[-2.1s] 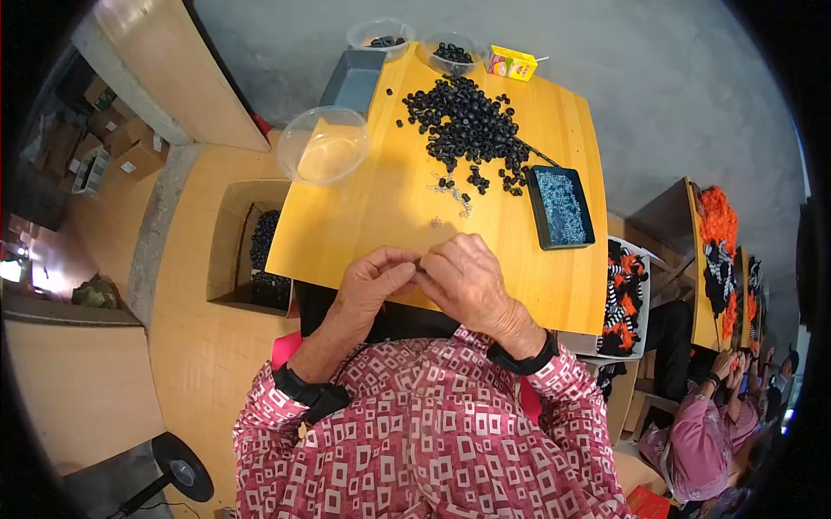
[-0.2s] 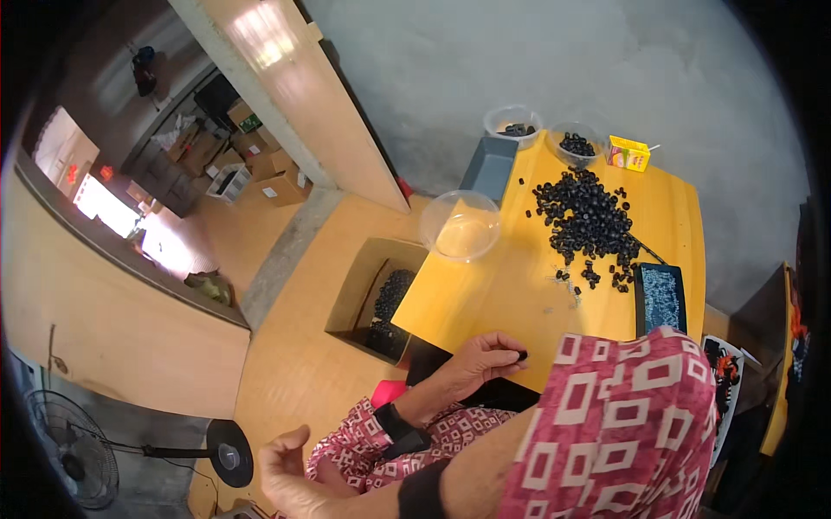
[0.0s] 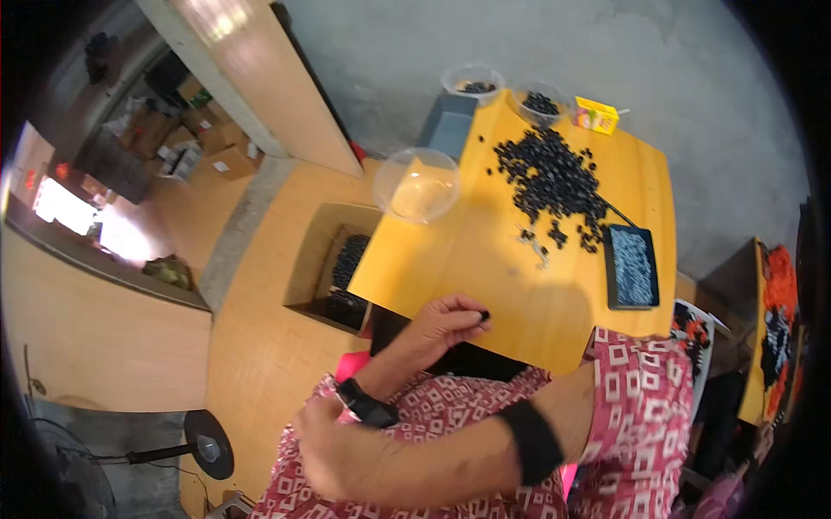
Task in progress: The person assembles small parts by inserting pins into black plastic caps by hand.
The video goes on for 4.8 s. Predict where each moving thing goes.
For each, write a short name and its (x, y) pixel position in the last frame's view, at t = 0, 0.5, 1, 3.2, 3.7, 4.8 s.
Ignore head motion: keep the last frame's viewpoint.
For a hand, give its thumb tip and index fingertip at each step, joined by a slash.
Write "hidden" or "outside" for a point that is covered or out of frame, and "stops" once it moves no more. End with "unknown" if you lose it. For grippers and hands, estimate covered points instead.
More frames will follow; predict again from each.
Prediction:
right hand: (344, 399)/(341, 381) (493, 304)/(495, 297) (491, 327)/(487, 309) (559, 260)/(562, 253) (550, 260)/(550, 251) (538, 317)/(540, 310)

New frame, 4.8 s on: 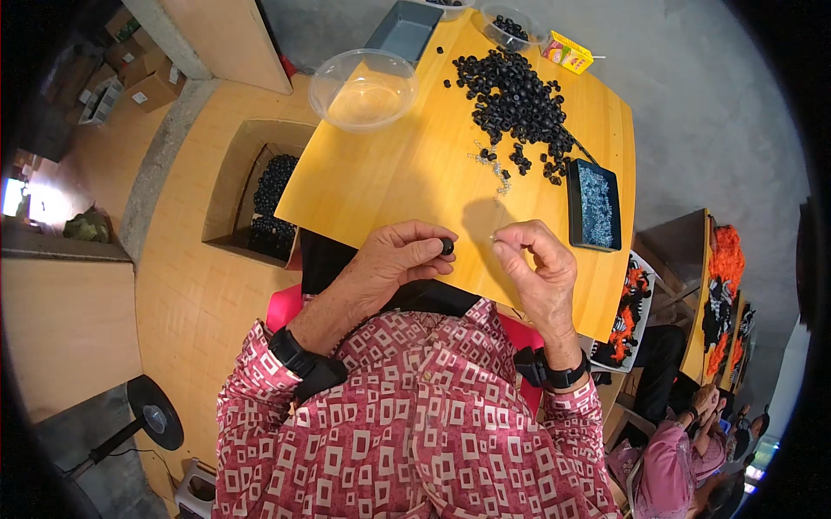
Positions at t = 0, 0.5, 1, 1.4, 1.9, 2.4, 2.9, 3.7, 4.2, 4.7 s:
small metal spring pin: (492, 239) (463, 262) (460, 260) (459, 256) (458, 251) (459, 251) (457, 252) (453, 254) (450, 249) (447, 244)
left hand: (437, 241)/(448, 237) (443, 250)/(454, 243) (442, 246)/(443, 245) (446, 251)/(456, 244) (443, 249)/(456, 243) (444, 250)/(456, 245) (448, 256)/(456, 249) (441, 251)/(451, 244) unknown
right hand: (501, 246)/(504, 239) (471, 268)/(475, 258) (468, 266)/(473, 258) (464, 267)/(470, 256) (469, 273)/(468, 257) (472, 273)/(474, 255) (462, 281)/(464, 261) (567, 202)/(566, 195) (527, 167)/(527, 159) (521, 180)/(520, 171)

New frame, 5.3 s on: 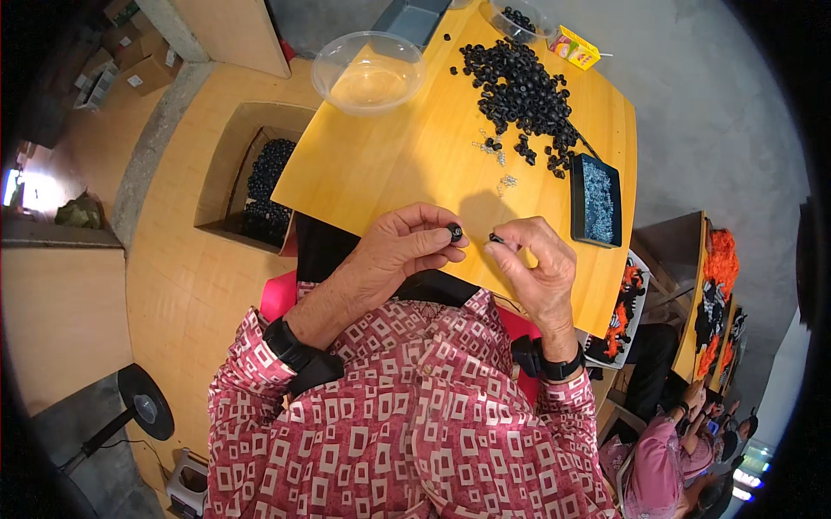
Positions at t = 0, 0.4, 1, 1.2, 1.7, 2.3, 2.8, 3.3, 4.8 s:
black plastic cap: (454, 232) (462, 236) (462, 234) (464, 234) (461, 233) (471, 248) (474, 250) (473, 252) (469, 256)
black plastic insert: (496, 239) (480, 241) (471, 246) (473, 246) (470, 249) (493, 250) (487, 254) (481, 254) hidden
left hand: (443, 229)/(454, 223) (450, 234)/(462, 225) (455, 238)/(460, 225) (457, 243)/(461, 227) (457, 243)/(458, 225) (462, 250)/(471, 239) (465, 253)/(475, 241) (466, 256)/(474, 242) (464, 254)/(471, 253)
right hand: (495, 246)/(503, 235) (485, 251)/(489, 237) (475, 256)/(480, 244) (472, 256)/(480, 246) (473, 259)/(478, 241) (497, 259)/(504, 245) (491, 264)/(500, 249) (485, 267)/(494, 250) (476, 268)/(478, 250)

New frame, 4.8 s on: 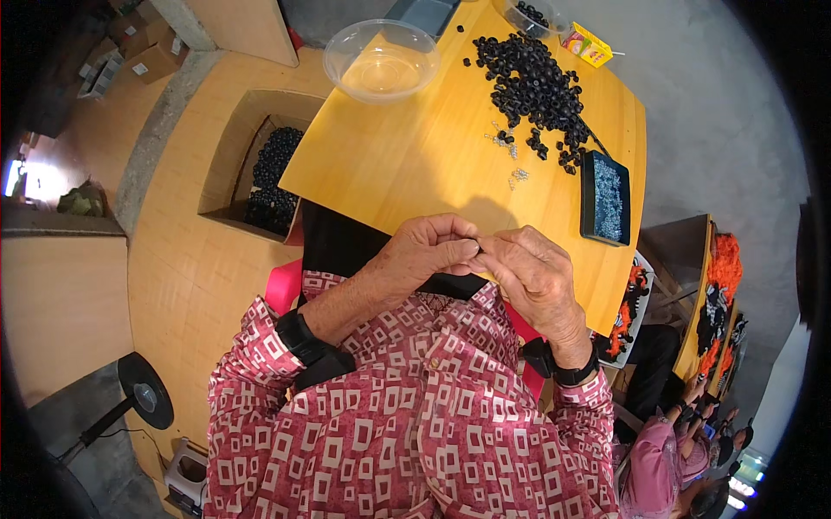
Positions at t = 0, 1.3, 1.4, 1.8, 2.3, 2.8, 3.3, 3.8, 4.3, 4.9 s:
black plastic cap: (478, 248) (480, 250) (482, 249) (475, 252) (476, 239) (475, 234) (474, 231) (477, 233) (476, 241) (461, 238)
left hand: (473, 247)/(479, 246) (473, 249)/(482, 242) (474, 249)/(481, 242) (469, 248)/(477, 245) (467, 237)/(477, 234) (468, 233)/(476, 230) (468, 232)/(476, 232) (465, 221)/(476, 226) (468, 235)/(474, 241) (475, 194)/(492, 192)
right hand: (485, 260)/(487, 242) (483, 263)/(489, 242) (484, 263)/(490, 242) (486, 263)/(489, 247) (479, 257)/(489, 230) (476, 249)/(488, 228) (470, 250)/(485, 223) (478, 242)/(494, 220) (478, 247)/(488, 230) (459, 242)/(473, 231)

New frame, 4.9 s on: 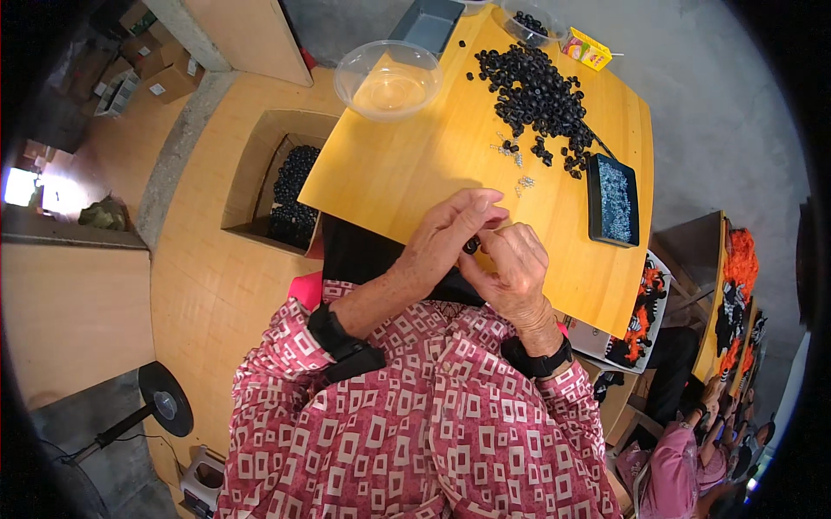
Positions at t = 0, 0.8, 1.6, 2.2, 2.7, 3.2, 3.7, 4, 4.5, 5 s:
black plastic cap: (471, 244) (483, 240) (393, 159) hidden hidden hidden hidden hidden hidden hidden
black plastic cap: hidden hidden hidden hidden hidden hidden hidden (553, 112) (469, 236) (469, 238)
small metal spring pin: hidden hidden hidden hidden hidden hidden hidden hidden (523, 190) (512, 207)
left hand: (481, 201)/(499, 199) (459, 182)/(495, 195) (382, 169)/(389, 149) (298, 164)/(305, 152) (431, 198)/(438, 192) (430, 200)/(437, 194) (430, 201)/(438, 194) (434, 200)/(440, 195) (459, 226)/(464, 222) (462, 232)/(470, 226)
right hand: (470, 249)/(482, 237) (479, 243)/(490, 232) (493, 234)/(496, 214) (485, 237)/(483, 220) (507, 225)/(507, 211) (561, 136)/(564, 129) (538, 125)/(541, 116) (551, 120)/(552, 112) (473, 243)/(473, 222) (524, 199)/(529, 192)

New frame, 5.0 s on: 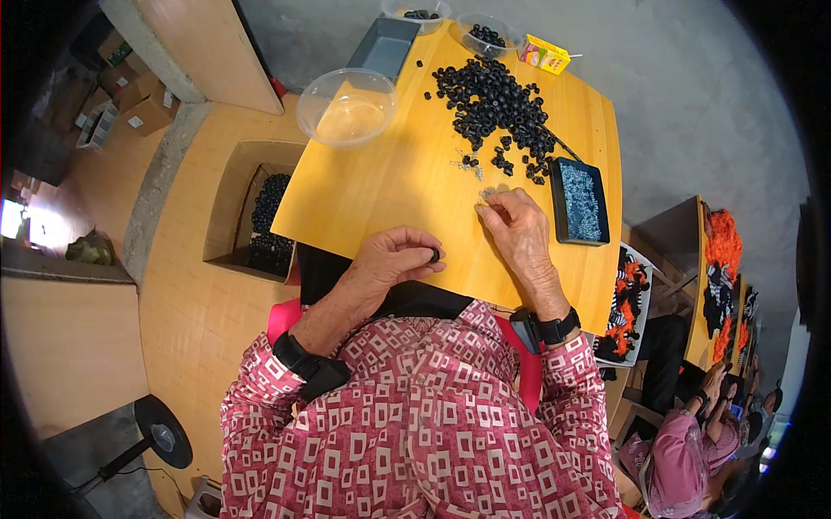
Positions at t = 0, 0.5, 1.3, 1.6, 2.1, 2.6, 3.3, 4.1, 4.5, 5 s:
black plastic cap: (434, 256) (439, 253) (444, 256) (438, 255) (439, 278) (433, 287) hidden hidden (435, 277) (410, 271)
small metal spring pin: (470, 222) (459, 241) (444, 265) (450, 258) (448, 267) hidden hidden hidden (420, 229) hidden
left hand: (427, 250)/(434, 244) (429, 254)/(437, 241) (436, 257)/(442, 246) (435, 253)/(442, 245) (442, 262)/(445, 264) (445, 272)/(447, 272) (443, 271)/(447, 271) (444, 268)/(448, 270) (439, 261)/(443, 264) (411, 253)/(415, 260)
right hand: (486, 211)/(491, 204) (474, 242)/(478, 237) (455, 268)/(459, 262) (464, 266)/(466, 257) (453, 274)/(452, 259) (453, 286)/(450, 269) (456, 280)/(456, 270) (456, 275)/(454, 262) (461, 264)/(461, 256) (437, 201)/(437, 187)

